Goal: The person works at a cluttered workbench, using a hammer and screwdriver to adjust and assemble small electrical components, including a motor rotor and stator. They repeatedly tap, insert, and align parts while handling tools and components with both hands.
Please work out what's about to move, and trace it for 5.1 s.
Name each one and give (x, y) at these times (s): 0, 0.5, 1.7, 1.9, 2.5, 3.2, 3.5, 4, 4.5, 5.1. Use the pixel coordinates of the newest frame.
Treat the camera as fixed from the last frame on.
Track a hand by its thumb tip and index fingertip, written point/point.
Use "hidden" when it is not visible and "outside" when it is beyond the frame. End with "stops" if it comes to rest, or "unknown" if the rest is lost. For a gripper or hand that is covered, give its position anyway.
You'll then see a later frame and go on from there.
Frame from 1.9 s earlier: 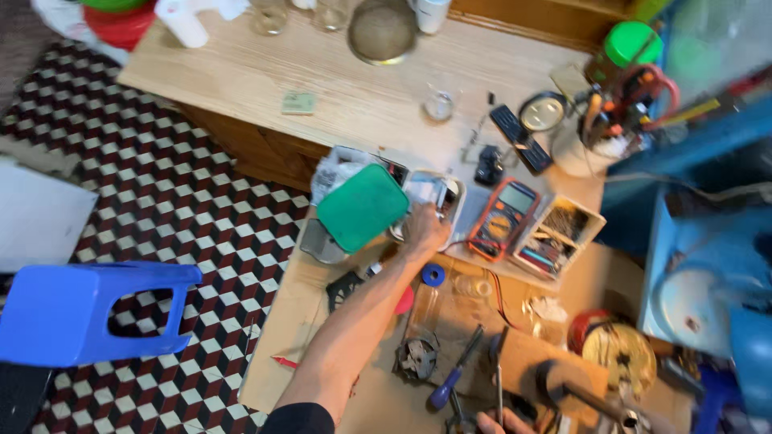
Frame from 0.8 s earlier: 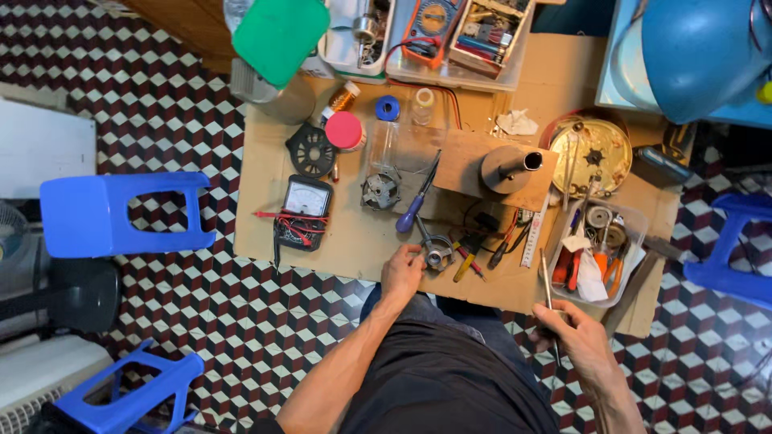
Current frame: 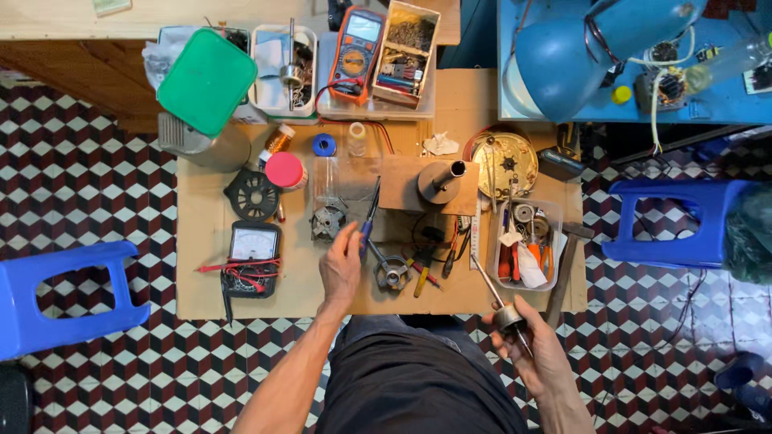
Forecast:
metal motor rotor with long shaft: (508, 319) (496, 300) (471, 322) (468, 331) outside outside outside (455, 389) (461, 315) (476, 282)
left hand: (356, 237)/(356, 228) (386, 252)/(385, 275) (457, 296)/(458, 309) (462, 309)/(465, 318) (467, 404)/(458, 408) outside outside (452, 378)/(461, 358) (446, 293)/(453, 285) (485, 288)/(477, 257)
right hand: (522, 299)/(499, 309) (511, 282)/(482, 287) (453, 324)/(477, 300) (456, 340)/(486, 310) outside outside outside (474, 392)/(458, 376) (446, 328)/(476, 303) (655, 139)/(698, 128)

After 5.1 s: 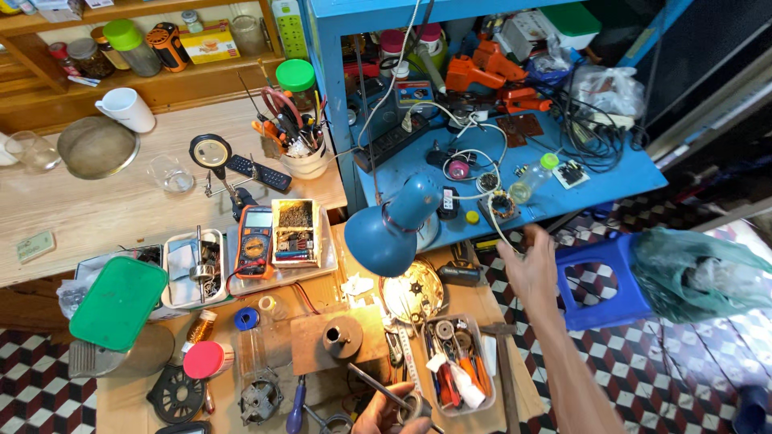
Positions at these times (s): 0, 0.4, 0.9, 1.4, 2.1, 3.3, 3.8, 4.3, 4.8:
metal motor rotor with long shaft: (414, 410) (410, 405) (407, 406) (399, 415) (382, 406) (378, 355) (380, 351) (379, 347) (371, 353)
square motor stator with copper windings: (499, 207) (495, 204) (500, 202) (498, 285) (454, 323) (399, 341) (392, 342) (388, 344) (374, 350)
left hand: (422, 416)/(410, 382) (428, 398)/(415, 372) (421, 401)/(407, 373) (414, 427)/(396, 398) (397, 416)/(386, 374) (384, 369)/(371, 345) (368, 367)/(370, 347) (360, 361)/(366, 347) (348, 365)/(355, 349)
right hand: (500, 244)/(528, 228) (479, 215)/(512, 194) (484, 213)/(514, 186) (533, 283)/(489, 269) (474, 323)/(450, 304) (406, 355)/(408, 322) (393, 359)/(399, 327) (393, 360)/(392, 330) (378, 368)/(385, 334)

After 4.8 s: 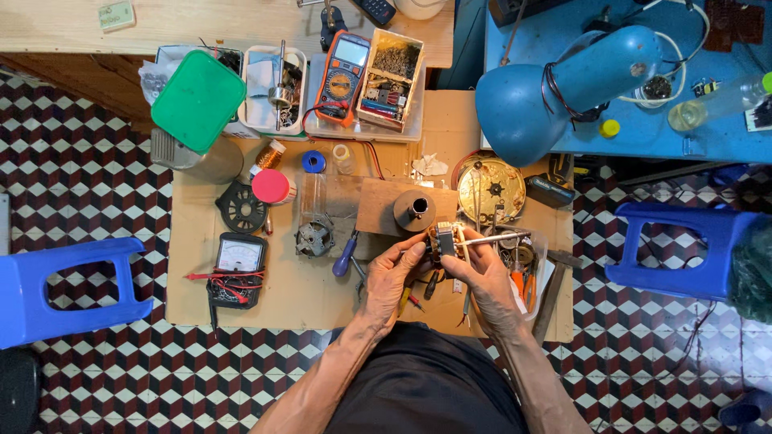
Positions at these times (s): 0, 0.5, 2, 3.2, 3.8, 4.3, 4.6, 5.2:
metal motor rotor with long shaft: (444, 245) (450, 250) (465, 242) (442, 254) (427, 300) (483, 281) stops
square motor stator with copper windings: (448, 244) (453, 248) (470, 242) (539, 256) (561, 262) (545, 270) (527, 271) (502, 278)
left hand: (418, 248)/(426, 235) (425, 249)/(433, 237) (445, 252)/(447, 239) (418, 258)/(424, 254) (425, 258)/(431, 270) (492, 305)/(503, 266) (488, 303)/(496, 269) (476, 303)/(475, 265)
right hand: (450, 263)/(459, 231) (455, 267)/(461, 236) (482, 257)/(474, 236) (559, 266)/(547, 240) (595, 270)/(553, 243) (576, 282)/(554, 257) (553, 281)/(532, 258) (517, 294)/(511, 262)

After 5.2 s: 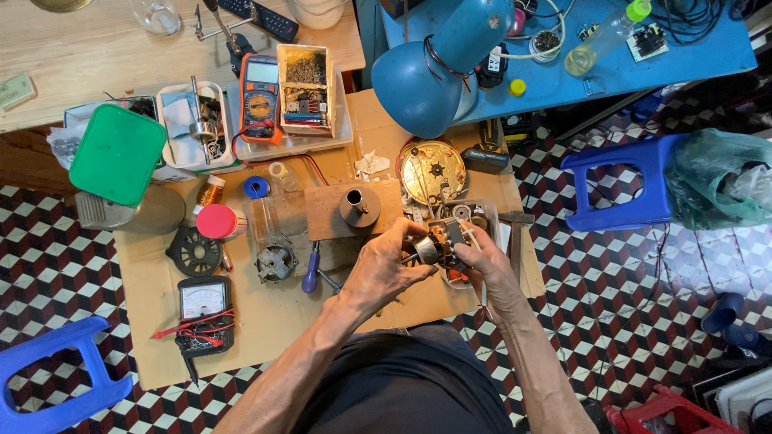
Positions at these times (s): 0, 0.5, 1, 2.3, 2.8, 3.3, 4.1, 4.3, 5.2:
metal motor rotor with long shaft: (426, 250) (420, 254) (409, 251) (406, 254) (410, 247) (417, 243) (433, 246) (432, 246) (422, 261)
square motor stator with copper windings: (450, 240) (436, 245) (423, 245) (408, 237) (411, 227) (417, 229) (429, 238) (433, 241) (425, 259)
left hand: (429, 269)/(420, 233) (421, 271)/(412, 229) (409, 268)/(396, 258) (396, 258)/(402, 256) (398, 250)/(403, 245) (405, 247)/(408, 245) (418, 257)/(422, 252) (421, 257)/(423, 254) (408, 277)/(405, 273)
right hand: (464, 249)/(456, 224) (443, 256)/(442, 228) (432, 252)/(427, 227) (394, 268)/(422, 210) (395, 259)/(429, 199) (399, 262)/(432, 203) (420, 265)/(449, 217) (427, 261)/(451, 220) (426, 269)/(433, 248)

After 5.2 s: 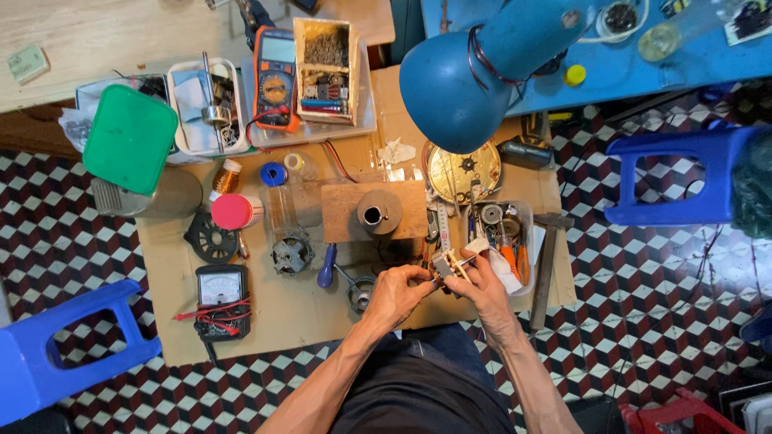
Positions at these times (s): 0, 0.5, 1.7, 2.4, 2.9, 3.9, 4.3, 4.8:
metal motor rotor with long shaft: (448, 268) (461, 280) (457, 269) (456, 267) (463, 311) (528, 307) (543, 312) (581, 271)
square motor stator with copper windings: (451, 266) (466, 281) (635, 67) (612, 62) stops
left hand: (432, 285)/(428, 278) (447, 295)/(443, 286) (446, 282)/(438, 273) (443, 278)/(439, 270) (448, 322)/(447, 311) (354, 294)/(358, 284) (403, 289)/(411, 275) (461, 243)/(458, 225)
right hand: (452, 280)/(460, 252) (472, 292)/(480, 260) (599, 83)/(671, 38) (574, 186)/(575, 183) (477, 304)/(471, 304) (547, 309)/(537, 303) (564, 318)/(553, 308) (600, 273)/(586, 269)

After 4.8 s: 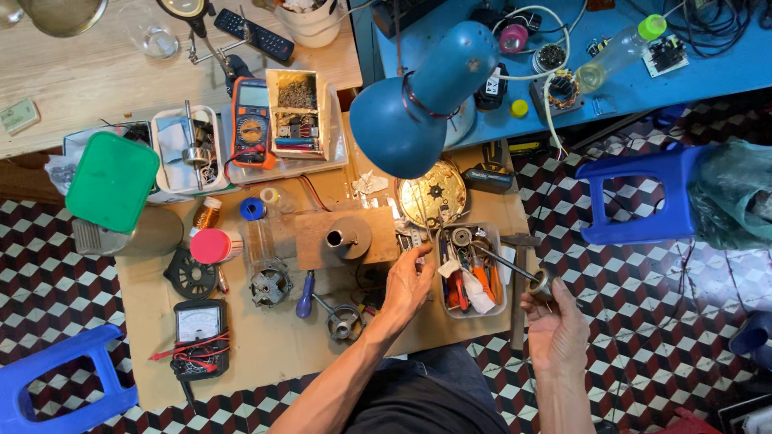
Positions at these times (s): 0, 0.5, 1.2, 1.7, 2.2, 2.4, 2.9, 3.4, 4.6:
metal motor rotor with long shaft: (542, 285) (547, 247) (537, 242) (532, 244) (497, 263) (496, 277) (422, 272) (482, 321) (457, 287)
shiny metal motor rotor with shaft: (195, 156) (195, 156) (195, 156) (195, 156) (195, 156) (195, 156) (195, 156) (196, 146) (445, 274)
left hand: (429, 263)/(427, 247) (423, 244)/(416, 230) (443, 212)/(427, 213) (444, 234)/(438, 219) (310, 316)/(309, 312) (321, 322)/(317, 314) (240, 219)/(239, 216) (212, 137)/(183, 140) (447, 285)/(443, 270)
right hand: (559, 285)/(547, 282) (558, 244)/(547, 246) (548, 239)/(539, 243) (547, 238)/(536, 240) (513, 260)/(504, 261) (516, 278)/(503, 278) (400, 245)/(396, 256) (486, 283)/(476, 292) (444, 298)/(464, 266)

